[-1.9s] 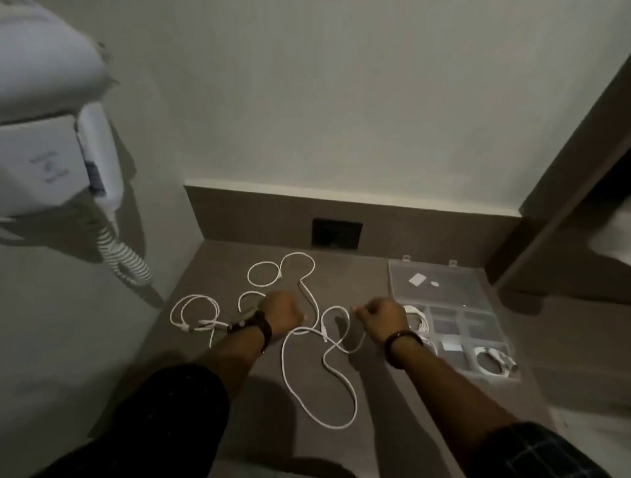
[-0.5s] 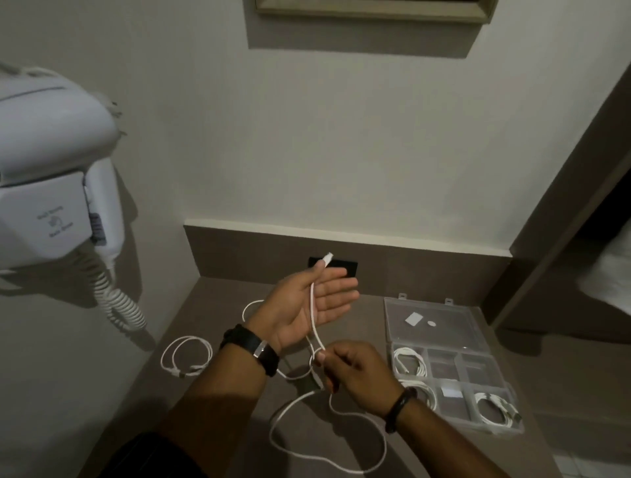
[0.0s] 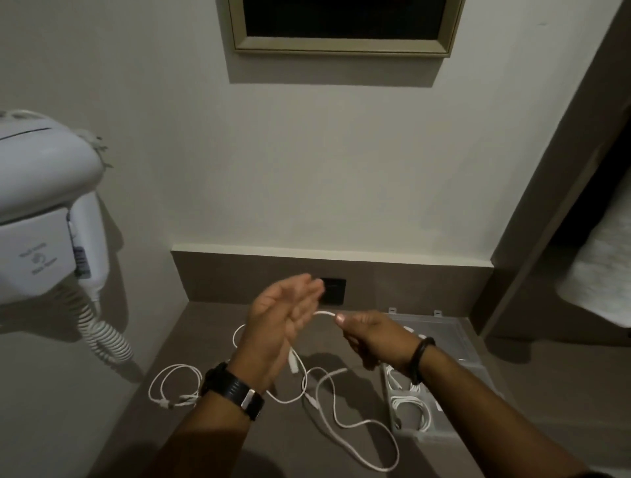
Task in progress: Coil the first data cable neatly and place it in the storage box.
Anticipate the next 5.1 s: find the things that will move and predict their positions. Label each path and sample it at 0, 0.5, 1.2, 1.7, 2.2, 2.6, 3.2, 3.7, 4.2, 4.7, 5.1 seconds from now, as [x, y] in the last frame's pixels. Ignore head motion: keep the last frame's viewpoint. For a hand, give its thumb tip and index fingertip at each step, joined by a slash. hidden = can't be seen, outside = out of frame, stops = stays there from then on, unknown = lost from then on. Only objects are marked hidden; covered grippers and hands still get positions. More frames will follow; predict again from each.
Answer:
white data cable: [340, 404] [336, 408] [371, 372] [329, 321] [315, 311] [318, 314] [320, 282] [315, 294] [323, 294] [321, 305] [317, 300]
left hand: [306, 289]/[310, 279] [329, 307]/[336, 312] [323, 296]/[339, 300] [329, 313]/[352, 324] [314, 284]/[338, 286] [317, 306]/[335, 310] [305, 261]/[339, 259] [313, 276]/[330, 285] [317, 259]/[321, 280] [322, 266]/[315, 293] [315, 261]/[314, 287]
right hand: [336, 311]/[357, 341] [329, 324]/[351, 353] [312, 280]/[325, 307] [347, 296]/[358, 304] [297, 360]/[305, 380] [333, 279]/[350, 295] [328, 320]/[333, 344] [325, 272]/[337, 290] [340, 327]/[341, 330] [324, 285]/[312, 288] [337, 288]/[329, 292]

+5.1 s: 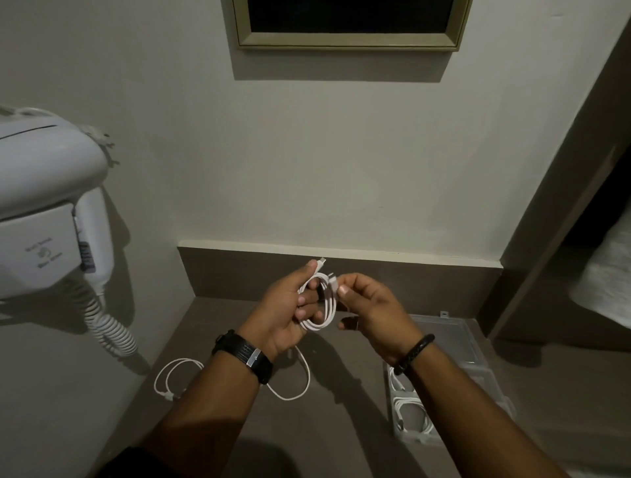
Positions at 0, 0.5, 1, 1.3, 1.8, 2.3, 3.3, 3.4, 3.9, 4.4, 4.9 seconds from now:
white data cable: [317, 299] [327, 301] [326, 304] [351, 303] [395, 331] [450, 353] [446, 372] [445, 371] [444, 378] [447, 382] [442, 385]
left hand: [316, 260]/[314, 286] [325, 266]/[324, 284] [327, 272]/[328, 281] [346, 273]/[353, 289] [401, 298]/[412, 297] [453, 333]/[442, 330] [432, 365]/[430, 367] [432, 368]/[429, 366] [427, 381]/[426, 380] [423, 384]/[420, 383] [425, 382]/[419, 381]
right hand: [338, 287]/[329, 291] [334, 292]/[341, 293] [334, 301]/[337, 307] [356, 292]/[369, 277] [410, 311]/[418, 274] [469, 353]/[468, 346] [470, 381]/[458, 379] [465, 378]/[459, 385] [461, 384]/[458, 382] [450, 401]/[451, 402] [455, 388]/[456, 390]

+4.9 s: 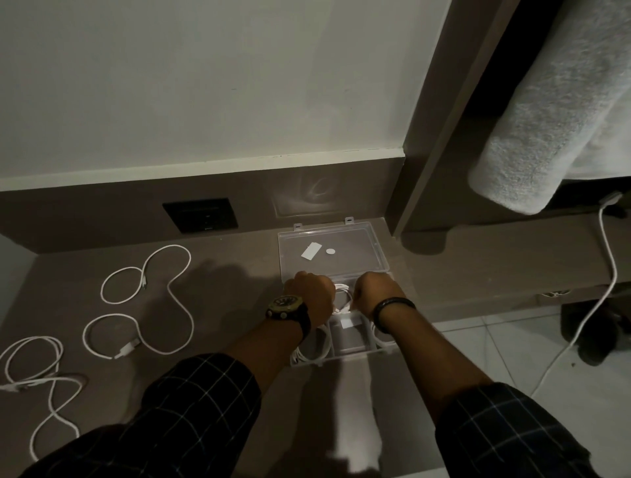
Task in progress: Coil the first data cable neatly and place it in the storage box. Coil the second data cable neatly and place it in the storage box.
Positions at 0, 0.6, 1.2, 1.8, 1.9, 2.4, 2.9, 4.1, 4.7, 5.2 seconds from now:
white data cable: [146, 304] [146, 304] [146, 304] [146, 304] [146, 304] [146, 303] [113, 313] [146, 259] [133, 292] [40, 237]
left hand: [324, 298]/[319, 298] [333, 303]/[329, 288] [321, 303]/[326, 284] [204, 305]/[212, 299] [153, 324]/[164, 318] [79, 352]/[85, 323] [115, 278]/[82, 223] outside/[5, 255] outside/[58, 211] outside
right hand: [353, 298]/[356, 299] [351, 298]/[352, 301] [348, 298]/[350, 300] [292, 287]/[285, 295] [239, 306]/[235, 312] [153, 300]/[152, 308] [124, 214]/[114, 236] [196, 204]/[195, 224] outside [11, 283]/[19, 311]

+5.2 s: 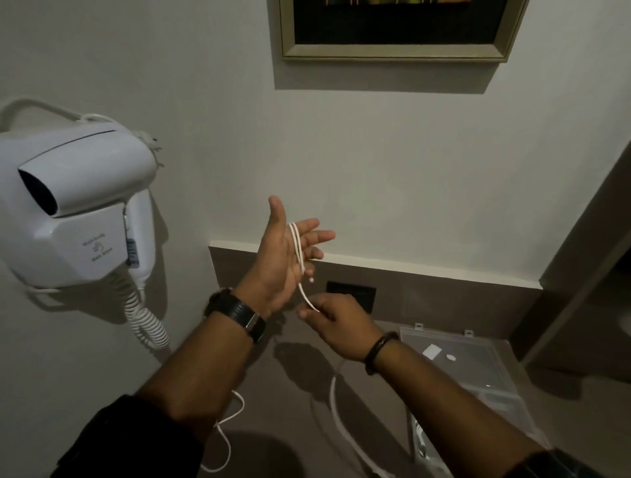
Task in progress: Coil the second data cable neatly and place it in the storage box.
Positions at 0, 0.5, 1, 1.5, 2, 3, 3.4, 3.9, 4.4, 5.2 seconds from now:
white data cable: [306, 286] [321, 282] [309, 262] [328, 262] [330, 295] [351, 301] [384, 301] [437, 341] [504, 437] [491, 439]
left hand: [274, 200]/[322, 223] [270, 214]/[343, 279] [298, 218]/[334, 243] [277, 199]/[341, 258] [327, 235]/[355, 304] [369, 292]/[370, 292] [365, 277]/[373, 288] [418, 316]/[422, 325] [476, 424]/[471, 421] [462, 422]/[450, 420]
right hand: [300, 309]/[307, 326] [337, 252]/[329, 256] [317, 290]/[327, 306] [337, 290]/[337, 310] [348, 274]/[342, 272] [362, 290]/[364, 286] [395, 298]/[391, 281] [439, 348]/[439, 336] [498, 445]/[505, 442] [487, 439]/[489, 457]

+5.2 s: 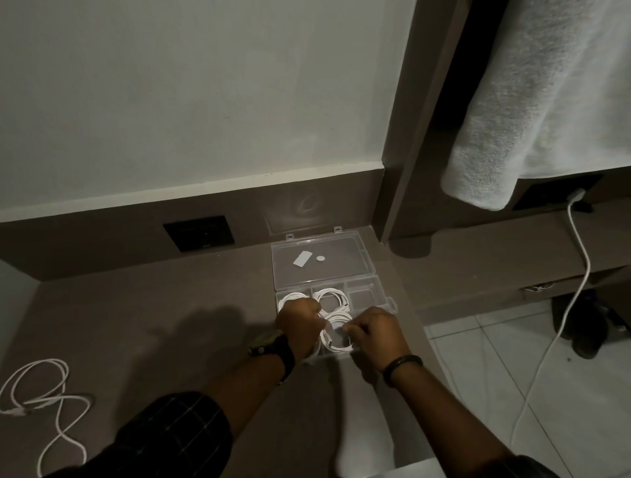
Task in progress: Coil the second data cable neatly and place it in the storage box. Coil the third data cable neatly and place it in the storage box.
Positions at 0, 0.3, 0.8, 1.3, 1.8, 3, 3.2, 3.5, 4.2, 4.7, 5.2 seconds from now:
white data cable: [47, 399] [47, 399] [47, 399] [47, 399] [47, 399] [69, 393] [85, 352] [126, 266] [64, 308] [43, 223] [38, 229]
left hand: [324, 319]/[315, 321] [305, 345]/[314, 341] [313, 335]/[314, 340] [326, 335]/[317, 326] [327, 336]/[318, 327] [3, 417]/[12, 392] outside [25, 348]/[14, 377] outside outside outside/[15, 201]
right hand: [344, 326]/[348, 340] [356, 337]/[352, 338] [352, 341]/[346, 328] [349, 349]/[345, 325] [352, 349]/[346, 333] [9, 401]/[28, 412] [6, 328]/[27, 336] [124, 203]/[128, 215] [19, 329]/[51, 332] [27, 218]/[33, 243] outside

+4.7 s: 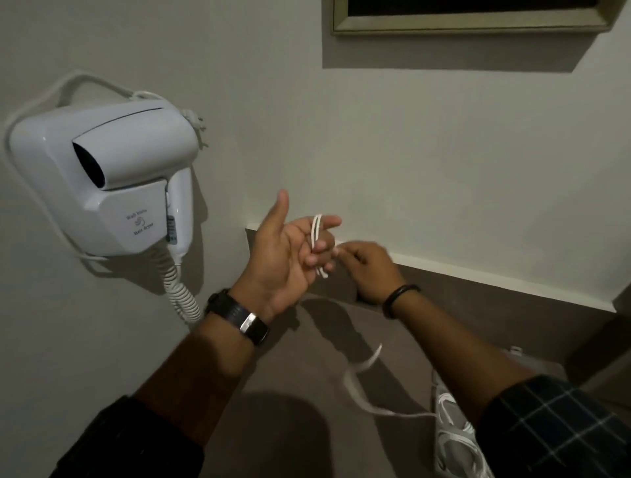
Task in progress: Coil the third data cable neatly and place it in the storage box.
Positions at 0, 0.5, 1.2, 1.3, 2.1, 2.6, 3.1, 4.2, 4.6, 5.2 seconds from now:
white data cable: [320, 251] [321, 255] [308, 227] [321, 255] [334, 261] [329, 247] [322, 239] [365, 253] [386, 282] [465, 344]
left hand: [288, 193]/[345, 226] [304, 200]/[351, 242] [289, 189]/[337, 215] [296, 202]/[347, 256] [316, 209]/[349, 275] [343, 205]/[315, 232] [315, 200]/[305, 227] [360, 215]/[347, 245] [387, 258]/[373, 273] [458, 328]/[450, 335]
right hand: [334, 250]/[330, 266] [332, 237]/[331, 239] [314, 244]/[315, 253] [333, 222]/[336, 225] [356, 230]/[359, 230] [334, 268]/[331, 281] [342, 257]/[341, 252] [365, 250]/[360, 255] [397, 276]/[391, 276] [504, 343]/[517, 318]

